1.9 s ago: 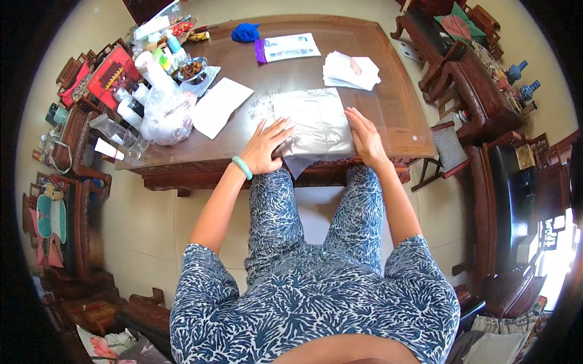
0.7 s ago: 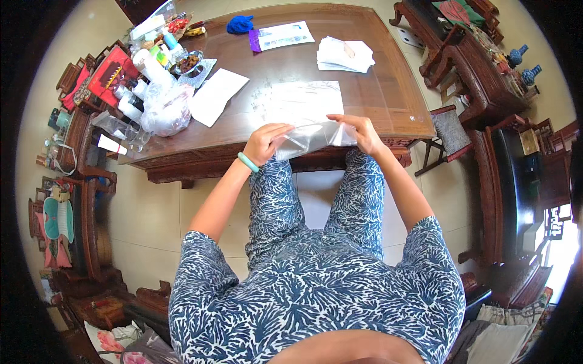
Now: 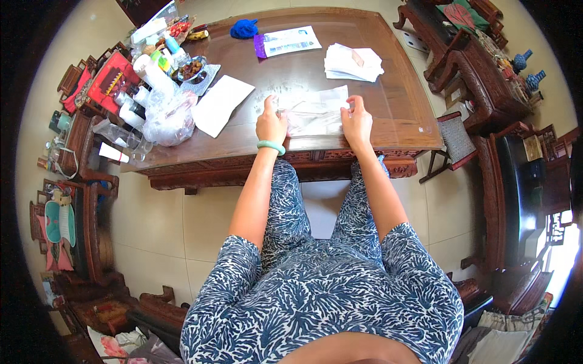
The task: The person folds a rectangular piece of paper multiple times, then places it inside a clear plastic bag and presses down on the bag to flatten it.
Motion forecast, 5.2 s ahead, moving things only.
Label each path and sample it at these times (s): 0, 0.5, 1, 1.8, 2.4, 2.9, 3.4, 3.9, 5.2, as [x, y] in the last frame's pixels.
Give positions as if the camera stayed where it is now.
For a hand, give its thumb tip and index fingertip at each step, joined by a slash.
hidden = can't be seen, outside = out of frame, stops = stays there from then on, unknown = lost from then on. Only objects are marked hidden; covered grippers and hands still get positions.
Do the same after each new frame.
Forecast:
left hand: [285, 114]/[274, 98] [282, 114]/[274, 99] [285, 112]/[280, 99] [287, 116]/[283, 114] [307, 115]/[300, 92] [311, 110]/[296, 92] [317, 121]/[310, 101] [311, 120]/[294, 100] [310, 119]/[294, 100]
right hand: [343, 109]/[351, 99] [343, 109]/[346, 105] [349, 111]/[349, 106] [347, 112]/[356, 101] [299, 110]/[309, 92] [336, 110]/[354, 94] [313, 108]/[320, 90] [316, 109]/[329, 88] [340, 112]/[348, 105]

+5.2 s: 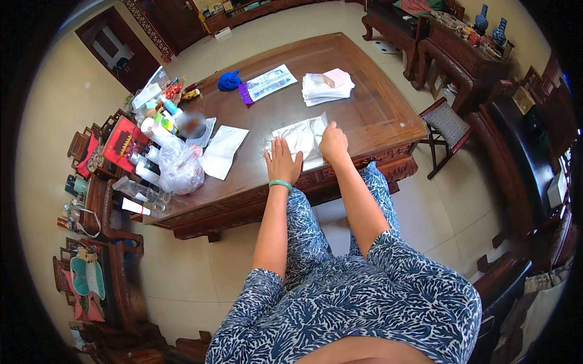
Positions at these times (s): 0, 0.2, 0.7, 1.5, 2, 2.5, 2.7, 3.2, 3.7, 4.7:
clear plastic bag: [302, 141] [302, 144] [309, 144] [355, 126] [369, 122] [363, 122] stops
clear plastic bag: [224, 151] [224, 151] [224, 151] [224, 151] [224, 151] [227, 147] [224, 148] [242, 161] [254, 162] [325, 189]
left hand: [300, 153]/[281, 139] [303, 155]/[284, 140] [306, 153]/[287, 140] [301, 153]/[284, 137] [260, 144]/[248, 132] [214, 140]/[215, 140] [222, 133]/[220, 134] [267, 157]/[264, 161] [235, 148]/[235, 144] [323, 183]/[329, 169]
right hand: [325, 140]/[331, 131] [327, 142]/[331, 138] [333, 138]/[326, 137] [387, 121]/[384, 111] [398, 117]/[402, 99] [333, 142]/[330, 129] [319, 147]/[314, 136] [259, 147]/[265, 157] [263, 156]/[268, 153] [340, 178]/[318, 162]

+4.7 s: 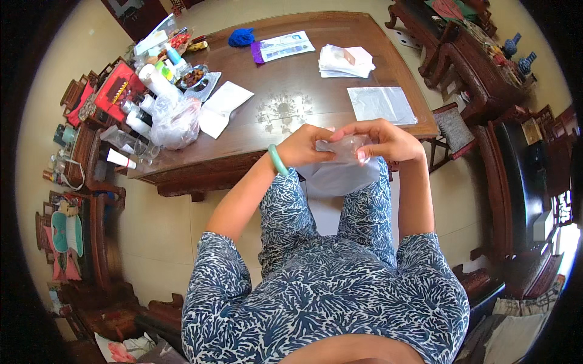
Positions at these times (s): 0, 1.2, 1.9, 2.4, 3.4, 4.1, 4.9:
clear plastic bag: [341, 166] [322, 132] [299, 116] [297, 119] stops
left hand: [334, 159]/[342, 145] [273, 127]/[286, 119] [263, 103]/[254, 81] [281, 134]/[290, 112] [279, 151]/[278, 149] [277, 152]/[282, 141] [277, 150]/[272, 153]
right hand: [356, 157]/[336, 136] [329, 97]/[331, 98] [314, 84]/[311, 78] [319, 86]/[332, 77] [335, 129]/[332, 129] [350, 141]/[331, 124] [341, 143]/[325, 128]

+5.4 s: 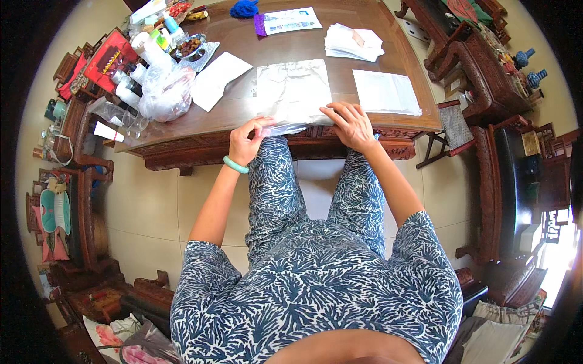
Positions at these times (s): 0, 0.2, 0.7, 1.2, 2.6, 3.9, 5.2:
left hand: [266, 129]/[255, 135] [261, 130]/[249, 134] [261, 129]/[263, 120] [267, 122]/[265, 121] [272, 91]/[270, 85] [270, 86]/[271, 75] [295, 96]/[287, 75]
right hand: [337, 125]/[322, 107] [335, 127]/[323, 109] [323, 128]/[307, 112] [323, 108]/[321, 107] [331, 82]/[331, 81] [327, 79]/[338, 62] [286, 87]/[296, 70]

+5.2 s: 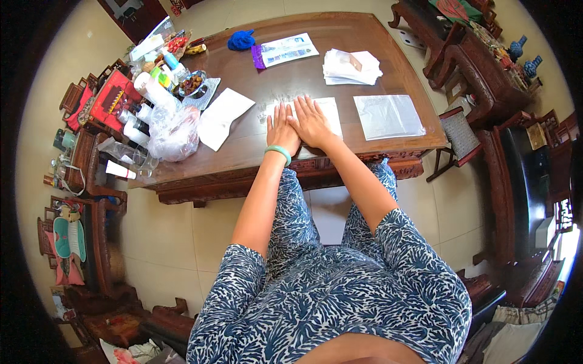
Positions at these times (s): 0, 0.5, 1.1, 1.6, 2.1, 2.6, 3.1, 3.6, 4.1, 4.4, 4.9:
clear plastic bag: [305, 121] [304, 122] [303, 124] [299, 122] [298, 122] [300, 130] [302, 134] [307, 142] [302, 141] stops
left hand: [298, 126]/[288, 106] [300, 120]/[285, 102] [302, 152]/[300, 133] [328, 140]/[327, 137] [331, 138]/[328, 126] [328, 149]/[333, 138] [320, 157]/[326, 147] [311, 159]/[314, 148] [292, 148]/[277, 133] [289, 152]/[270, 136] [286, 149]/[288, 143]
right hand: [288, 119]/[297, 100] [318, 108]/[331, 88] [328, 144]/[330, 127] [340, 138]/[339, 132] [336, 133]/[336, 127] [342, 153]/[330, 129] [343, 138]/[342, 135] [344, 146]/[346, 145] [315, 118]/[323, 114] [306, 121]/[315, 102] [318, 116]/[321, 98]

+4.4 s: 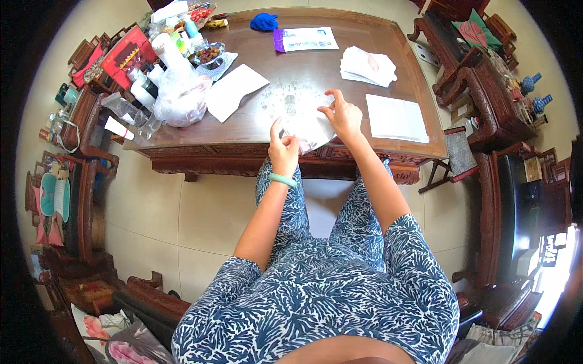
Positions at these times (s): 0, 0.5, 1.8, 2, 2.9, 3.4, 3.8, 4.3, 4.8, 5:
left hand: [295, 137]/[279, 119] [293, 134]/[295, 129] [291, 124]/[288, 121] [291, 126]/[288, 122] [292, 129]/[291, 122] [299, 147]/[303, 131] [301, 139]/[301, 135] [293, 138]/[285, 133] [292, 139]/[286, 133] [297, 145]/[294, 136]
right hand: [318, 111]/[330, 94] [330, 108]/[335, 91] [334, 109]/[337, 100] [335, 109]/[337, 101] [304, 145]/[310, 117] [314, 149]/[316, 115] [304, 144]/[308, 116] [318, 131]/[309, 116] [318, 141]/[309, 125] [318, 143]/[310, 127]

